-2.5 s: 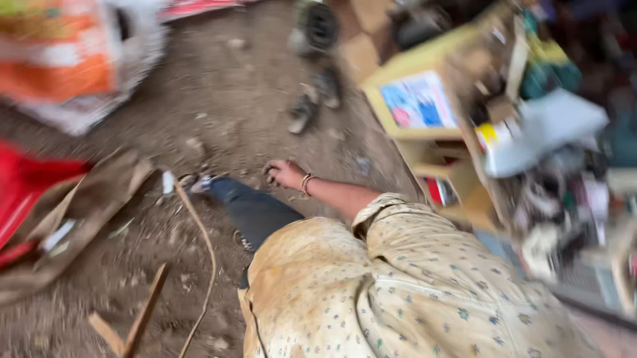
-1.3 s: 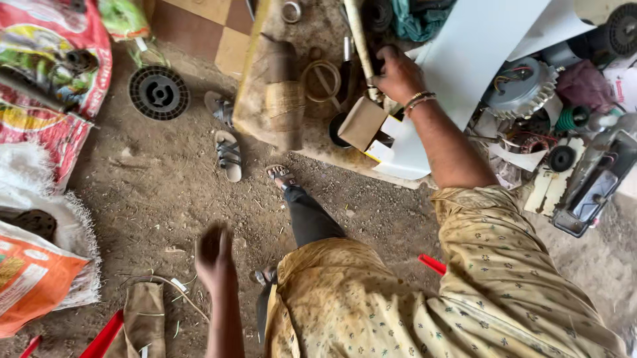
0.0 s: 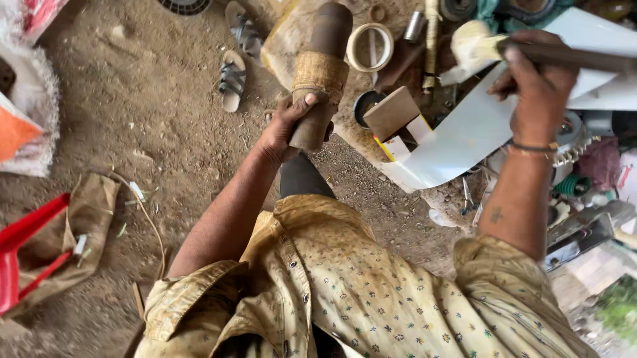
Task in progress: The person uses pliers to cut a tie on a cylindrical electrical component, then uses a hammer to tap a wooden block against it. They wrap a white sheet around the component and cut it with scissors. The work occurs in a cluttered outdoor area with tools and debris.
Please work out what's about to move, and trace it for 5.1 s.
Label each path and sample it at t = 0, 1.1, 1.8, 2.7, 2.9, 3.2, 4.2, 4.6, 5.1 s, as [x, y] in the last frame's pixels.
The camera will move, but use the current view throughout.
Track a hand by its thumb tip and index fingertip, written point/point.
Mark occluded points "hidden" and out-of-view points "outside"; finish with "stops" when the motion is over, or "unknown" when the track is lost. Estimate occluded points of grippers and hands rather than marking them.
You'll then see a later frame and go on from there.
wooden cylindrical block: [320, 78] outside outside outside outside outside outside outside outside
hammer with white wrapped head: [518, 50] outside outside outside outside outside outside outside outside
left hand: [314, 102]/[318, 95] outside outside outside outside outside outside outside outside
right hand: [511, 55]/[516, 45] outside outside outside outside outside outside outside outside

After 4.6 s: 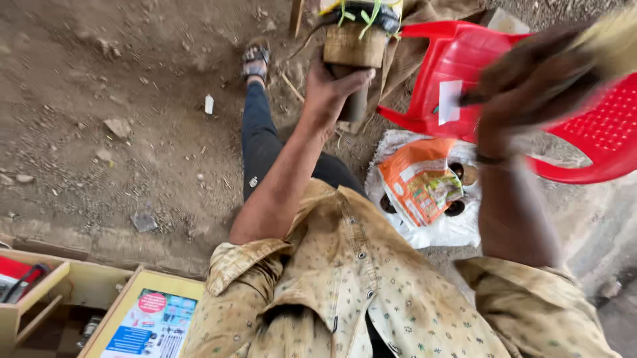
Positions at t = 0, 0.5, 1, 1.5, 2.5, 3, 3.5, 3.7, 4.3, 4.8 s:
wooden cylindrical block: [353, 60] [341, 62] [342, 58] [338, 60] [356, 76] [353, 77] stops
hammer with white wrapped head: [597, 52] [472, 43] [421, 33] [485, 54] [462, 27] [533, 86] [433, 53] [414, 44] [423, 47] [413, 133]
motor stator with white windings: [360, 7] [360, 7] [360, 7] [360, 7] outside [370, 7] outside outside [351, 6] [363, 16]
left hand: [366, 74]/[340, 44] [356, 78]/[337, 43] [354, 77]/[332, 42] [347, 62]/[325, 38] [317, 6]/[360, 21] [307, 11]/[358, 18] [310, 14]/[348, 14] [313, 13]/[349, 13] [313, 24]/[343, 20] [312, 30]/[339, 18]
right hand: [442, 47]/[455, 29] [447, 62]/[455, 50] [420, 50]/[437, 40] [435, 61]/[435, 63] [458, 51]/[458, 29] [397, 84]/[408, 88] [406, 80]/[421, 66] [413, 79]/[432, 56] [410, 68]/[426, 62] [386, 144]/[388, 143]

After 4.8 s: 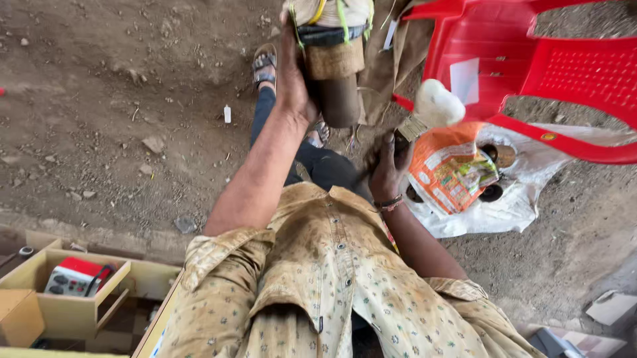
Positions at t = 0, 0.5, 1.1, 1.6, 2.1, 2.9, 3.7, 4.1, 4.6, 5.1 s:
wooden cylindrical block: [335, 72] [328, 69] [328, 65] [327, 68] [330, 69] [331, 69] [340, 72] [340, 70] [328, 73] [317, 77]
hammer with white wrapped head: [418, 121] [367, 143] [386, 154] [378, 112] [359, 126] [518, 59] [433, 32] [470, 46] [398, 62] [458, 28]
motor stator with white windings: [328, 12] [318, 22] [322, 9] [315, 2] [316, 1] [313, 7] [328, 5] outside outside [297, 2]
left hand: [283, 35]/[317, 14] [273, 37]/[310, 17] [273, 27]/[309, 3] [290, 21]/[283, 17] [301, 33]/[290, 14] [290, 39]/[310, 22] [307, 42]/[308, 25] [308, 40]/[319, 24] [308, 40]/[288, 25] [290, 39]/[283, 23]
right hand: [389, 136]/[393, 135] [383, 130]/[387, 127] [376, 137]/[380, 123] [340, 126]/[350, 102] [345, 133]/[350, 108] [454, 70]/[451, 57] [377, 66]/[397, 40] [401, 57]/[413, 59] [386, 81]/[391, 67] [433, 54]/[422, 39]

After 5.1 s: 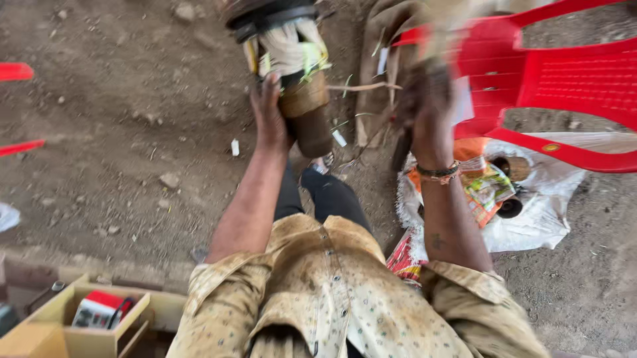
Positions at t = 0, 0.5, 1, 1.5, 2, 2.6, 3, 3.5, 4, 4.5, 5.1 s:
wooden cylindrical block: [307, 107] [305, 106] [311, 105] [310, 101] [314, 101] [332, 100] [335, 92] [340, 87] [322, 94] [309, 98] [316, 98]
hammer with white wrapped head: [436, 48] [377, 68] [348, 113] [330, 138] [322, 170] [343, 155] [364, 118] [407, 196] [442, 85] [425, 46] [439, 15]
motor stator with white windings: [282, 42] [282, 46] [285, 41] [286, 39] [287, 29] [292, 40] stops
flat black cable: [296, 78] [296, 78] [273, 76] [284, 67] [283, 71] [310, 88] [324, 86] [336, 83] [307, 90] [287, 99] [284, 103]
left hand: [274, 76]/[271, 62] [267, 77]/[278, 60] [302, 68]/[266, 55] [250, 67]/[266, 54] [293, 55]/[295, 34] [325, 130]/[322, 108] [352, 125]/[347, 112] [355, 117]/[353, 109] [338, 118]/[329, 102] [322, 119]/[311, 104] [332, 109]/[322, 97]
right hand: [415, 74]/[403, 62] [366, 102]/[371, 97] [326, 147]/[340, 122] [342, 140]/[311, 139] [336, 142]/[309, 145] [349, 137]/[334, 143] [365, 131]/[359, 135] [417, 168]/[422, 164] [425, 106]/[431, 95] [425, 91]/[422, 85] [373, 94]/[391, 70]

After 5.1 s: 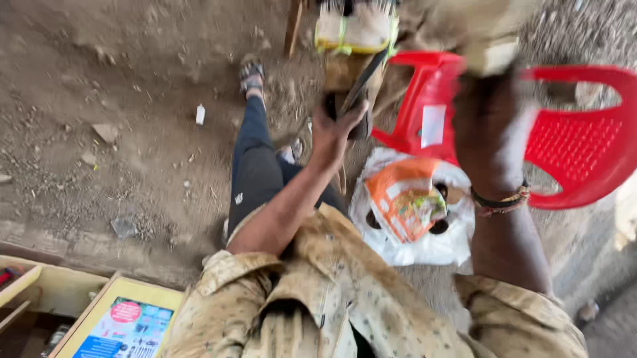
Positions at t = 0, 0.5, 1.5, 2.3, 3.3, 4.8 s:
wooden cylindrical block: [350, 87] [348, 81] [335, 86] [351, 90] [351, 94] [357, 91]
hammer with white wrapped head: [493, 50] [424, 51] [401, 70] [429, 86] [408, 67] [418, 68]
flat black cable: [362, 82] [362, 78] [365, 80] [363, 120] stops
left hand: [364, 103]/[354, 88] [358, 104]/[343, 85] [345, 108]/[327, 83] [331, 60]/[358, 51] [371, 79]/[333, 44] [378, 73]/[340, 51]
right hand: [411, 100]/[431, 84] [422, 78]/[435, 73] [409, 93]/[401, 93] [410, 109]/[413, 102] [419, 97]/[427, 101] [424, 90]/[435, 76]

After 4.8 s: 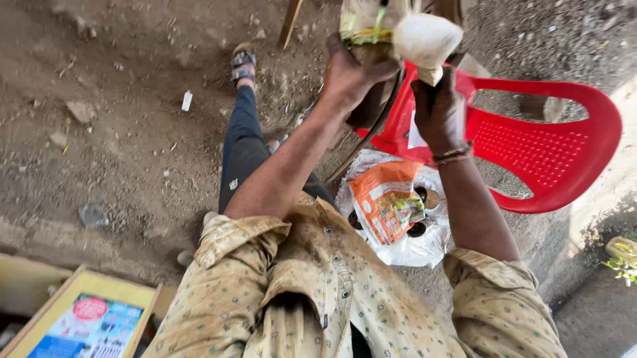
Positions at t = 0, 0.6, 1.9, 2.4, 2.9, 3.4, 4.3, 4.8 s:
wooden cylindrical block: [370, 82] [372, 75] [371, 78] [358, 76] [354, 80] [357, 79] [351, 83] [345, 83]
hammer with white wrapped head: [429, 65] [404, 44] [463, 54] [442, 42] [449, 74] [460, 61] [392, 115] [483, 88]
motor stator with white windings: [370, 18] [363, 21] [376, 14] [364, 15] [364, 22] [366, 23] [360, 19] [348, 15]
left hand: [394, 64]/[356, 39] [393, 59]/[352, 37] [395, 65]/[354, 40] [381, 67]/[359, 36] [365, 71]/[357, 46] [355, 56]/[368, 55] [368, 52]/[346, 29] [327, 34]/[347, 34]
right hand: [433, 86]/[444, 74] [412, 59]/[431, 31] [412, 61]/[420, 60] [440, 72]/[437, 67] [440, 93]/[433, 99] [449, 83]/[445, 72] [363, 129]/[373, 116] [446, 107]/[434, 105]

